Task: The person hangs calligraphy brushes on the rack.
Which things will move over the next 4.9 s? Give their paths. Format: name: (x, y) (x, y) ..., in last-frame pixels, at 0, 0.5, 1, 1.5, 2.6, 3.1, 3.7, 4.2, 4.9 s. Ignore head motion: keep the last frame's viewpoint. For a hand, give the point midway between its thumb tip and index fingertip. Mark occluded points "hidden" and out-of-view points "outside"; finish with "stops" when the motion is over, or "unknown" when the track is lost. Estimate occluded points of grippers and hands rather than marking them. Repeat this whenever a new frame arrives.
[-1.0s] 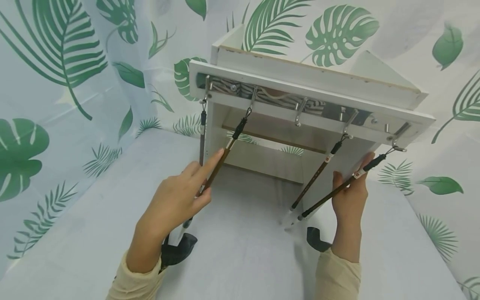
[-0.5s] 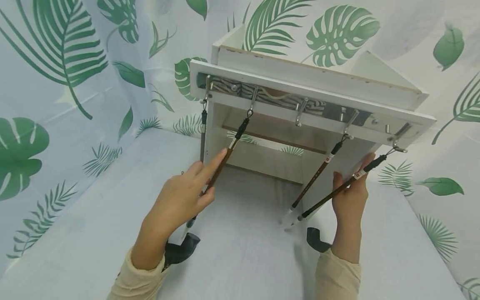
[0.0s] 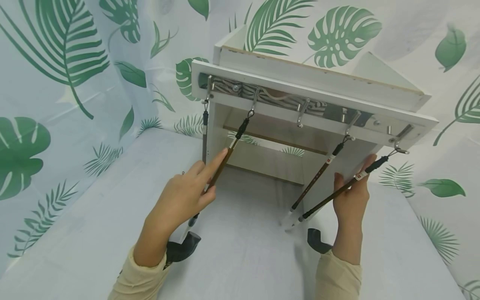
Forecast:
brown-handled calligraphy brush: (218, 171) (219, 171) (224, 167) (229, 165) (242, 157) stops
black calligraphy brush with white label: hidden hidden hidden hidden hidden (169, 229) (169, 229) (168, 219) (174, 174)
left hand: (227, 170) (228, 169) (232, 167) (235, 170) (215, 190) (184, 200) (187, 207) (183, 201) (182, 161)

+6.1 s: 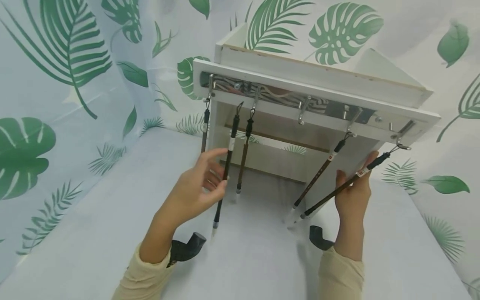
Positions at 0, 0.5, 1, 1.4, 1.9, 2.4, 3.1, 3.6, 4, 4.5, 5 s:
black calligraphy brush with white label: (226, 172) (272, 173) (277, 181) (277, 180) (280, 183) (279, 180) (281, 182) (279, 180) stops
left hand: (233, 167) (279, 170) (285, 180) (284, 178) (287, 180) (286, 177) stops

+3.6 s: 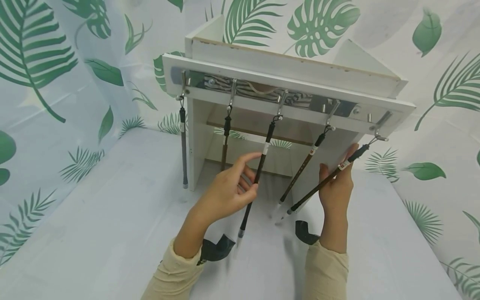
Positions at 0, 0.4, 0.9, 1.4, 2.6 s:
black calligraphy brush with white label: (257, 178) (257, 178) (258, 177) (258, 175) (259, 163)

